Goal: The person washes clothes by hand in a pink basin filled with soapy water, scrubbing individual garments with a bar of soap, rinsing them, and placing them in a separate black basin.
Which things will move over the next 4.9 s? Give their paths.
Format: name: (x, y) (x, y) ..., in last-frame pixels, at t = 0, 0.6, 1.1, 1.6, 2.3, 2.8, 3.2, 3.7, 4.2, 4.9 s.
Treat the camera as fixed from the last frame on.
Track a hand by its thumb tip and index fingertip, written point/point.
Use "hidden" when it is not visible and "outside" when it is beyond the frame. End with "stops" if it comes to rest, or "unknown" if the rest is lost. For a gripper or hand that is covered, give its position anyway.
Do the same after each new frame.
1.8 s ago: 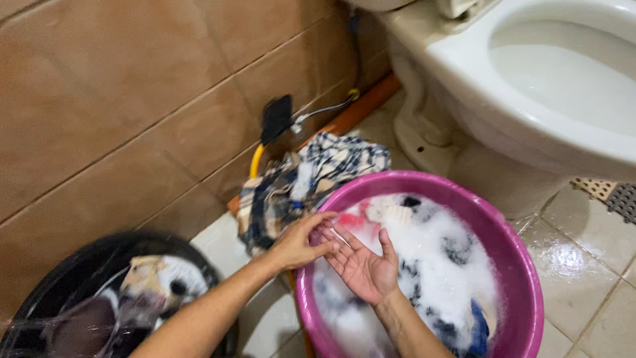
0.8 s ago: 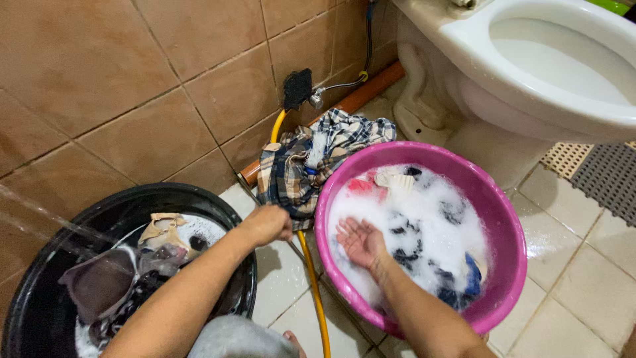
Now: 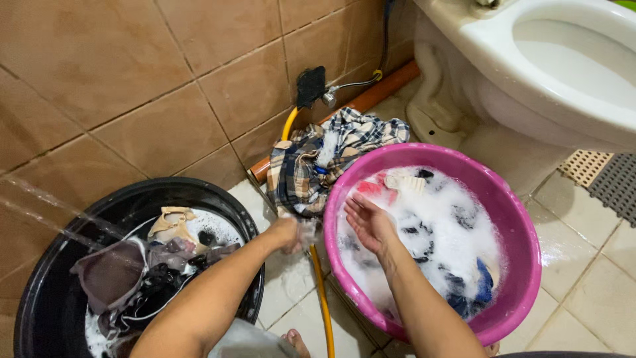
white bar of soap: (410, 184) (410, 184) (410, 184) (419, 184) (446, 238) (472, 252) (502, 267) (533, 253) (578, 238) (552, 247)
dark navy garment: hidden hidden hidden (438, 308) (438, 308) (424, 297) (420, 265) (409, 248) (420, 238) (414, 246)
left hand: (297, 242)/(305, 231) (316, 222)/(318, 216) (370, 285)/(373, 254) (367, 282)/(362, 280) (381, 273)/(385, 253) (417, 304)/(413, 293) (462, 235)/(438, 214) (401, 230)/(388, 203) (408, 244)/(392, 219) (395, 183)/(413, 186)
right hand: (363, 200)/(351, 198) (320, 215)/(307, 210) (396, 269)/(399, 254) (419, 192)/(411, 181) (433, 235)/(448, 230) (477, 246)/(468, 238) (479, 254)/(469, 244) (493, 244)/(496, 238) (516, 240)/(525, 219) (511, 233)/(513, 223)

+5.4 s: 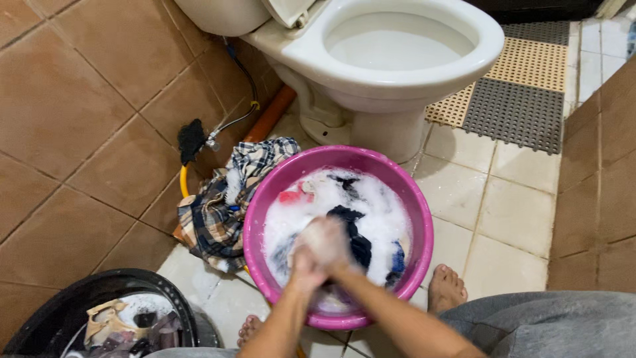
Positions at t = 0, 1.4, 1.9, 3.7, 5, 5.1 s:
white bar of soap: (318, 237) (386, 164) (387, 153) (347, 203) (305, 253) (303, 266)
dark navy garment: (348, 237) (331, 240) (330, 222) (328, 246) stops
left hand: (313, 228)/(330, 228) (331, 220)/(333, 202) (328, 201)/(327, 168) (322, 213)/(340, 212) (280, 239)/(306, 228) (278, 244)/(304, 232)
right hand: (306, 239)/(309, 236) (373, 196)/(371, 175) (357, 180)/(361, 162) (320, 208)/(315, 216) (302, 257)/(304, 251) (306, 279)/(303, 266)

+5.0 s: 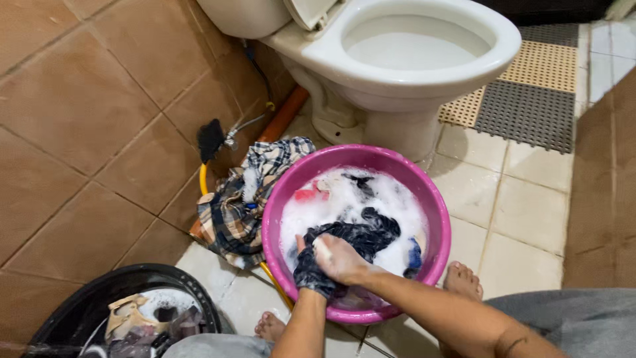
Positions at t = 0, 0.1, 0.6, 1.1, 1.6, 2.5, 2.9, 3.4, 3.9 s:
white bar of soap: (323, 250) (322, 261) (320, 239) (323, 254) (330, 249) (327, 254) (321, 277) (387, 211) (337, 244)
dark navy garment: (346, 247) (345, 248) (354, 243) (350, 241) (350, 237) (351, 241) (350, 241) (353, 218) (347, 236)
left hand: (298, 235)/(323, 225) (295, 241)/(320, 229) (313, 225)/(329, 217) (308, 231)/(326, 224) (302, 234)/(325, 230) (323, 225)/(338, 229) (321, 227)/(338, 232) (312, 201)/(344, 193) (320, 235)/(339, 234)
right hand: (320, 253)/(321, 247) (325, 274)/(322, 262) (312, 246)/(314, 237) (316, 267)/(310, 253) (320, 258)/(322, 240) (325, 244)/(325, 230) (314, 258)/(323, 236) (387, 207)/(382, 212) (330, 244)/(332, 229)

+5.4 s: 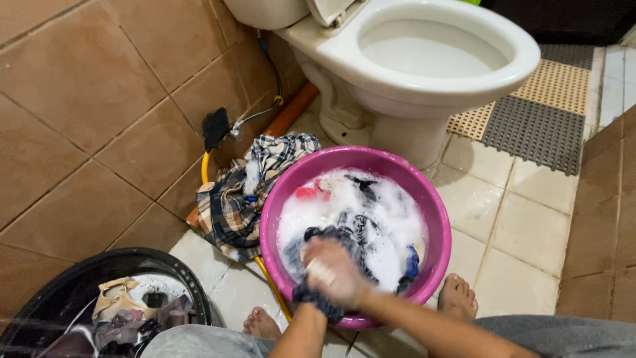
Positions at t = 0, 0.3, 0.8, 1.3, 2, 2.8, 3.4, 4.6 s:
white bar of soap: (320, 271) (324, 274) (327, 250) (389, 200) (362, 207) (349, 233) (339, 252) (328, 227)
dark navy garment: (333, 257) (339, 253) (346, 247) (346, 227) (359, 264) (347, 238) (348, 242) (338, 268)
left hand: (322, 237)/(337, 237) (315, 229)/(329, 227) (320, 217)/(334, 214) (305, 172)/(330, 177) (343, 221)/(359, 218) (326, 222)/(346, 218) (335, 236)/(346, 232) (319, 217)/(333, 225)
right hand: (314, 276)/(313, 265) (316, 270)/(320, 249) (320, 254)/(325, 232) (380, 205)/(375, 200) (354, 212)/(356, 206) (365, 222)/(345, 226) (333, 251)/(340, 227) (320, 226)/(321, 213)

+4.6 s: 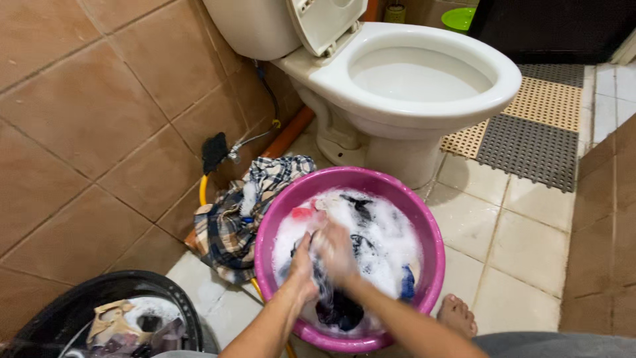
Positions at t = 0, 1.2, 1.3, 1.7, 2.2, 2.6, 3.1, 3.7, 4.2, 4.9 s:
white bar of soap: (322, 242) hidden hidden hidden hidden hidden hidden hidden (373, 205) (322, 239)
dark navy garment: (334, 283) (347, 254) (339, 249) (358, 258) (344, 236) (354, 248) (341, 239) (318, 230) (319, 225) (320, 254)
left hand: (314, 232)/(329, 240) (319, 234)/(336, 237) (317, 236)/(332, 237) (355, 241)/(358, 242) (321, 227)/(332, 228) (329, 231)/(340, 232) (307, 225)/(303, 233) (285, 217)/(299, 213) (291, 220)/(313, 212) (309, 245)/(316, 241)
right hand: (314, 241)/(316, 228) (350, 222)/(359, 221) (348, 224)/(352, 225) (350, 220)/(360, 222) (352, 206)/(349, 202) (325, 223)/(329, 226) (342, 169)/(340, 176) (350, 211)/(353, 196) (371, 199)/(369, 196) (320, 233)/(323, 232)

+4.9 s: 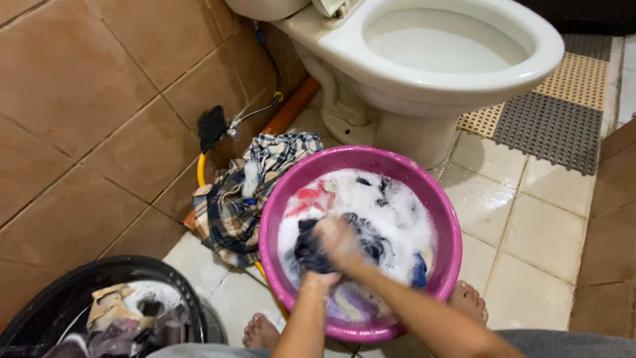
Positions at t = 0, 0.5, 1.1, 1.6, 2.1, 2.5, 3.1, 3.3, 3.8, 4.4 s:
white bar of soap: (326, 231) (371, 216) (373, 216) (355, 223) (343, 238) (341, 240) (364, 223) (326, 288) (313, 295) (311, 242)
dark navy garment: (323, 246) (339, 236) (322, 231) (327, 249) (327, 258) (325, 251) (334, 250) (334, 246) (329, 243) (318, 259)
left hand: (311, 236)/(320, 232) (329, 221)/(344, 216) (306, 221)/(319, 213) (327, 243)/(338, 236) (331, 242)/(342, 235) (329, 238)/(340, 231) (341, 237)/(354, 231) (325, 250)/(339, 243) (311, 245)/(326, 238) (306, 238)/(320, 231)
right hand: (325, 225)/(327, 223) (366, 213)/(362, 210) (369, 217)/(370, 210) (343, 232)/(342, 219) (341, 237)/(339, 228) (340, 242)/(341, 226) (361, 224)/(355, 218) (325, 284)/(325, 262) (311, 281)/(313, 261) (302, 256)/(312, 241)

